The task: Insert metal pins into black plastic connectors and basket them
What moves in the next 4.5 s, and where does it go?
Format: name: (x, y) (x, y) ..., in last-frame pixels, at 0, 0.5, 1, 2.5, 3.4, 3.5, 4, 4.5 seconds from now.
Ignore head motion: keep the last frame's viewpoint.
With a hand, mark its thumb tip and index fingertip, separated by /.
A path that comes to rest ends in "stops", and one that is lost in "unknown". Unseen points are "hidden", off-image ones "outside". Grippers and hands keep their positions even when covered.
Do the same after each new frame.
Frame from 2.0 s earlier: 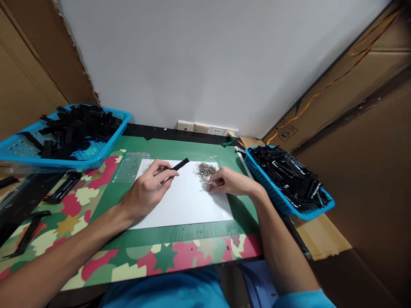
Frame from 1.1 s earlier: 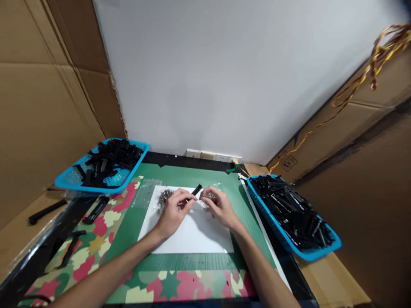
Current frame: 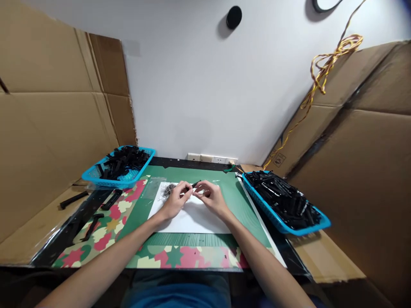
black plastic connector: (192, 187) (192, 186) (194, 189) (195, 200) stops
left hand: (193, 190)/(193, 192) (192, 189)/(191, 192) (193, 190)/(193, 194) (196, 203)/(195, 198) (195, 207)/(197, 198) (195, 207)/(198, 199) (195, 206)/(196, 208) (195, 206)/(197, 205)
right hand: (194, 194)/(196, 189) (193, 194)/(193, 194) (195, 193)/(194, 193) (204, 196)/(203, 198) (204, 198)/(206, 204) (204, 199)/(205, 204) (206, 200)/(207, 206) (208, 195)/(209, 202)

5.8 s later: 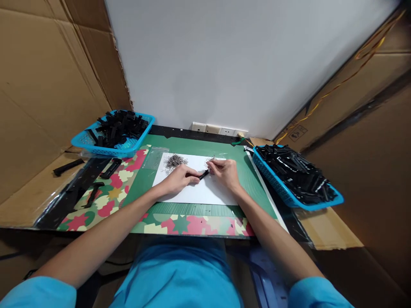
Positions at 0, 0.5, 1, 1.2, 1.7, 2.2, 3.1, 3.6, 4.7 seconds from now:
black plastic connector: (202, 175) (194, 162) (166, 141) (170, 143) (185, 149) (189, 152) (190, 162) (192, 158) (193, 158)
left hand: (201, 180)/(204, 179) (196, 165)/(199, 160) (171, 144)/(173, 141) (174, 145)/(177, 144) (186, 153)/(188, 155) (192, 156)/(191, 157) (192, 163)/(194, 166) stops

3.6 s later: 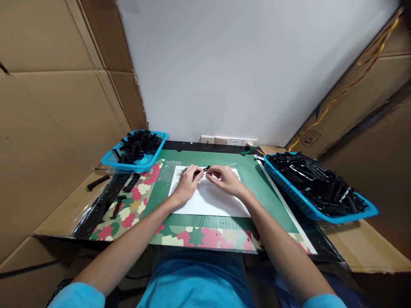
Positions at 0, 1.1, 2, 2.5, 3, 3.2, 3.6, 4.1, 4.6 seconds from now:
left hand: (203, 172)/(204, 174) (203, 174)/(206, 175) (208, 178)/(209, 176) stops

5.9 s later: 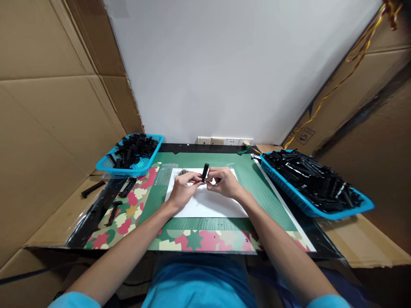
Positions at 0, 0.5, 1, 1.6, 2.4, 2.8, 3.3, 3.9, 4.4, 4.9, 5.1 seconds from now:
black plastic connector: (205, 173) (203, 169) (204, 177) (204, 181) (202, 183) (202, 184) (202, 183) (205, 175) (239, 176) (342, 191) (336, 193)
left hand: (204, 181)/(202, 181) (204, 179)/(200, 177) (206, 179)/(202, 177) (203, 184)/(204, 181) (202, 186)/(203, 187) (202, 187)/(202, 188) (201, 187)/(202, 188) (201, 180)/(203, 174) (207, 183)/(210, 174) (205, 186)/(210, 186) (205, 186)/(210, 186)
right hand: (210, 184)/(210, 186) (209, 177)/(206, 179) (207, 176)/(204, 177) (212, 171)/(206, 172) (202, 170)/(205, 176) (200, 173)/(205, 179) (201, 175)/(207, 184) (214, 169)/(211, 168) (245, 179)/(242, 181) (329, 194)/(335, 197) (321, 195)/(327, 197)

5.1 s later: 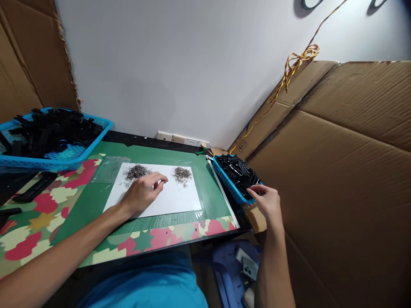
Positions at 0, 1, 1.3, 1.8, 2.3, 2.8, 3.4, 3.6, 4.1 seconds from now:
black plastic connector: hidden hidden (3, 140) (66, 112) (170, 162) (171, 173) (165, 171) (164, 169) (166, 177)
left hand: (163, 183)/(167, 182) (65, 144)/(52, 142) (74, 149)/(65, 143) (81, 115)/(73, 116) (166, 165)/(168, 170) (174, 180)/(171, 185) (171, 178)/(169, 181) (169, 177)/(168, 179) (166, 176)/(166, 180)
right hand: (247, 188)/(250, 190) (171, 165)/(166, 168) (172, 173)/(168, 176) (180, 176)/(179, 177) (180, 190)/(181, 190) (173, 183)/(174, 182) (170, 175)/(171, 180) (168, 175)/(168, 179) (174, 174)/(174, 176)

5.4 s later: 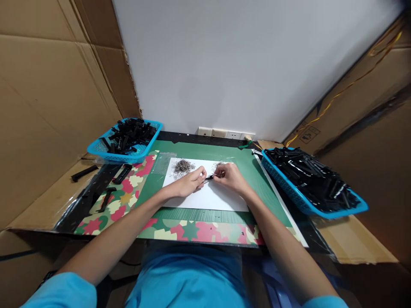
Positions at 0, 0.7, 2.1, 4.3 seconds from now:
black plastic connector: (208, 178) (210, 179) (211, 178) (204, 163)
left hand: (207, 174)/(204, 180) (205, 184)/(203, 184) (208, 187)/(205, 187) (214, 166)/(204, 170)
right hand: (216, 176)/(216, 178) (219, 179)/(219, 182) (216, 178)/(209, 178) (207, 168)/(207, 169)

